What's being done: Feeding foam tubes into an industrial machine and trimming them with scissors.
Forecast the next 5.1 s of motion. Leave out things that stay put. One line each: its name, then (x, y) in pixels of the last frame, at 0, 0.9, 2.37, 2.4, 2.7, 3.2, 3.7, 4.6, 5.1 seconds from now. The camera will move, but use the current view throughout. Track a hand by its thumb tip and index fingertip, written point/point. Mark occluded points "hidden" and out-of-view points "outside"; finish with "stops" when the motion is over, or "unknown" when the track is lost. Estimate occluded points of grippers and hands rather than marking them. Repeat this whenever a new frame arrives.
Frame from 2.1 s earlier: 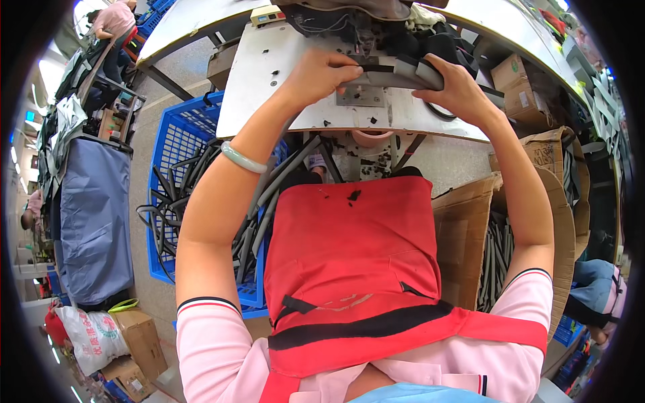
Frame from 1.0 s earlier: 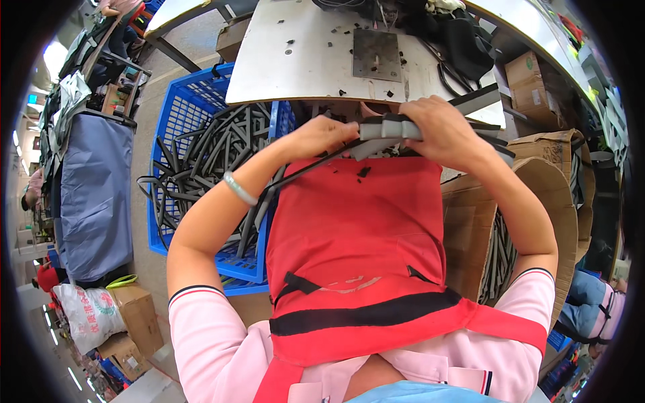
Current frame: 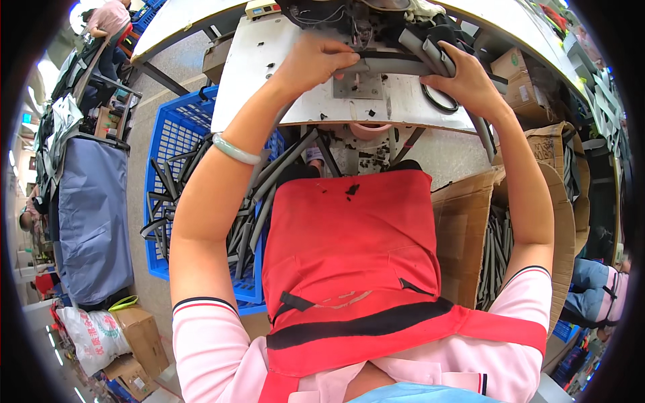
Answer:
long gray foam tube strip: (363, 63) (295, 188) (355, 56) (356, 56) (356, 50) (356, 52) (356, 56) (307, 102) (304, 101)
bundle of cut gray foam tubes: (448, 66) (373, 174) (448, 81) (449, 81) (447, 80) (452, 84) (451, 89) (556, 244) (505, 245)
left hand: (355, 60)/(351, 61) (358, 116)/(359, 123) (342, 49)/(342, 49) (341, 48)/(342, 48) (339, 42)/(342, 43) (341, 43)/(342, 44) (340, 50)/(341, 50) (312, 103)/(307, 106) (310, 101)/(305, 104)
right hand: (426, 77)/(437, 42) (369, 183)/(364, 169) (420, 69)/(424, 52) (419, 68)/(425, 53) (417, 60)/(426, 54) (421, 64)/(430, 57) (421, 70)/(429, 61) (548, 234)/(564, 226) (527, 216)/(537, 208)

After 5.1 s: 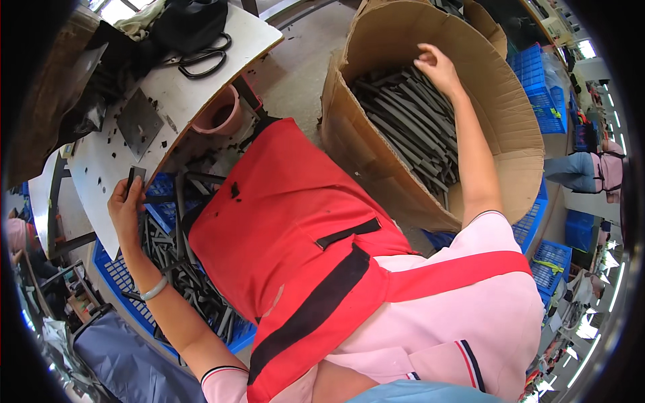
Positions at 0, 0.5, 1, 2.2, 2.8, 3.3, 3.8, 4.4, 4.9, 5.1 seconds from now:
black-handled scissors: (192, 59) (201, 61) (214, 139) (215, 184) (200, 47) stops
long gray foam tube strip: (135, 181) (159, 190) (165, 205) (169, 209) (186, 295) (211, 251) (190, 222) (141, 145) (124, 122) (121, 121)
left hand: (137, 179)/(140, 181) (160, 189)/(164, 181) (165, 207)/(167, 192) (168, 212)/(168, 194) (189, 187)/(186, 182) (223, 208)/(229, 204) (180, 243)/(192, 233) (128, 158)/(135, 156) (112, 133)/(119, 128) (110, 128)/(119, 122)
right hand: (415, 63)/(419, 48) (226, 54)/(213, 42) (240, 160)/(226, 143) (240, 205)/(233, 181) (240, 184)/(234, 184) (267, 204)/(245, 202) (225, 160)/(204, 156) (173, 118)/(163, 103) (150, 98)/(135, 85) (149, 95)/(135, 78)

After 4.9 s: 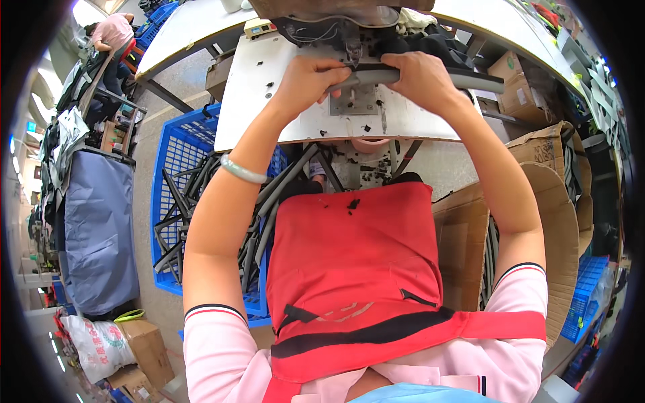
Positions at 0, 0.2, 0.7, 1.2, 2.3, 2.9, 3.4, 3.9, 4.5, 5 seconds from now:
long gray foam tube strip: (356, 75) (353, 71) (312, 201) (363, 124) (289, 161) (284, 192) (300, 213) (257, 209) (342, 205) (357, 97)
bundle of cut gray foam tubes: hidden hidden (380, 183) (435, 121) (398, 150) (368, 187) (370, 201) (402, 223) (407, 188) (425, 95)
left hand: (348, 72)/(348, 74) (346, 66)/(348, 69) (362, 140)/(361, 131) (354, 124)/(352, 120) (347, 110)/(340, 109) (301, 203)/(272, 181) (291, 215)/(297, 210) (264, 228)/(256, 211) (342, 199)/(343, 204) (350, 95)/(344, 92)
right hand: (389, 84)/(385, 62) (390, 81)/(388, 57) (361, 198)/(353, 184) (412, 135)/(416, 116) (382, 150)/(371, 134) (351, 199)/(345, 183) (359, 212)/(358, 188) (394, 238)/(388, 214) (393, 206)/(392, 180) (402, 115)/(409, 83)

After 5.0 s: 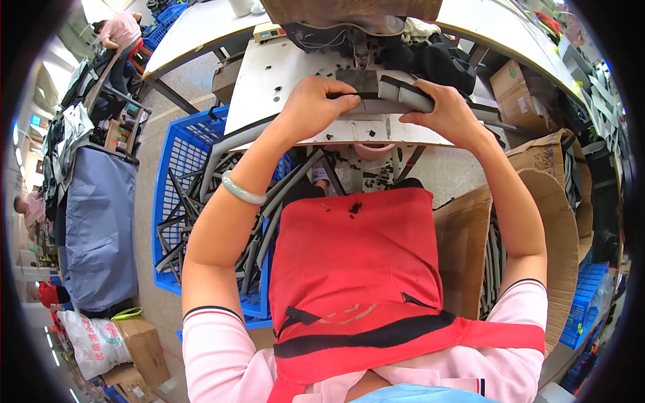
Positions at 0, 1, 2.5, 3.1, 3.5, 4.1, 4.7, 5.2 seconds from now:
long gray foam tube strip: (363, 103) (312, 129) (359, 75) (302, 198) (364, 122) (363, 86) (361, 82) (283, 102)
bundle of cut gray foam tubes: (428, 103) (421, 116) (430, 75) (385, 184) (449, 111) (450, 88) (456, 102) (563, 218)
left hand: (357, 101)/(351, 98) (336, 96)/(330, 94) (350, 70)/(346, 74) (357, 156)/(355, 161) (351, 117)/(348, 120) (352, 81)/(351, 84) (348, 74)/(349, 76) (284, 94)/(283, 96)
right hand: (406, 122)/(413, 90) (404, 123)/(403, 97) (408, 84)/(413, 46) (373, 184)/(362, 174) (435, 117)/(430, 89) (429, 85)/(425, 70) (427, 88)/(425, 76) (555, 201)/(568, 193)

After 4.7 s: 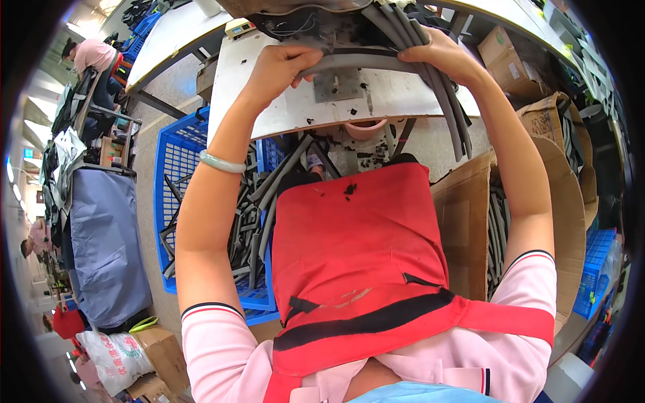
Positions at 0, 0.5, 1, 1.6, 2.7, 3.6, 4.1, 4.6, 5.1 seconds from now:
long gray foam tube strip: (333, 60) (262, 93) (323, 142) (368, 193) (368, 186) (347, 80) (338, 63) (316, 169) (339, 132)
bundle of cut gray foam tubes: (431, 65) (566, 182) (525, 236) hidden hidden hidden hidden hidden hidden
bundle of cut gray foam tubes: hidden hidden hidden hidden hidden hidden hidden (347, 165) (406, 115)
left hand: (318, 54)/(320, 57) (261, 86)/(261, 87) (322, 126)/(322, 120) (334, 208)/(331, 209) (362, 191)/(364, 185) (337, 78)/(334, 75) (329, 61)/(329, 61) (364, 108)/(357, 108) (334, 135)/(336, 141)
right hand: (402, 57)/(400, 45) (556, 164)/(569, 155) (471, 187)/(477, 164) (396, 215)/(403, 223) (404, 181)/(405, 170) (391, 84)/(390, 66) (377, 68)/(371, 49) (324, 191)/(316, 186) (383, 137)/(385, 104)

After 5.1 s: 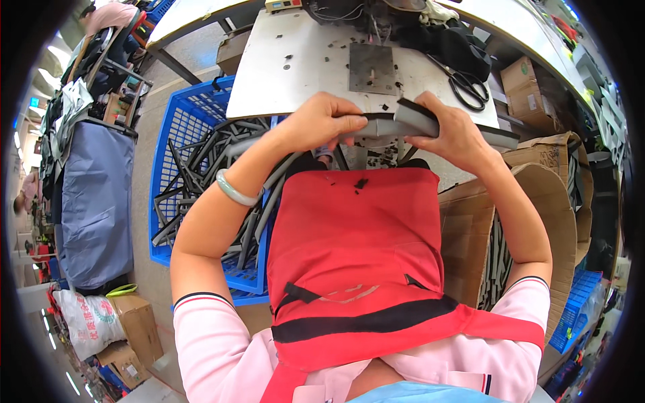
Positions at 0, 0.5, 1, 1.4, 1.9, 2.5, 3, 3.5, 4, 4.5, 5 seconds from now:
long gray foam tube strip: (371, 125) (379, 69) (376, 49) (378, 137) (355, 139) (379, 89) (380, 62) (316, 113) (340, 161) (386, 86) (378, 58)
bundle of cut gray foam tubes: (438, 123) (446, 78) (438, 56) (373, 158) (431, 137) (461, 91) (453, 66) (431, 107) (446, 131) (482, 99) (473, 80)
left hand: (368, 126)/(366, 133) (372, 64)/(366, 67) (368, 45)/(366, 47) (415, 106)/(406, 101) (352, 139)/(355, 131) (376, 86)/(372, 89) (373, 58)/(372, 59) (371, 76)/(364, 74) (358, 143)/(362, 147) (374, 84)/(369, 87) (369, 53)/(368, 55)
right hand: (413, 139)/(420, 108) (413, 88)/(423, 56) (409, 63)/(421, 34) (330, 173)/(322, 158) (403, 148)/(402, 127) (440, 101)/(447, 63) (433, 77)/(443, 43) (419, 116)/(415, 95) (433, 150)/(435, 122) (457, 107)/(468, 62) (445, 81)/(456, 42)

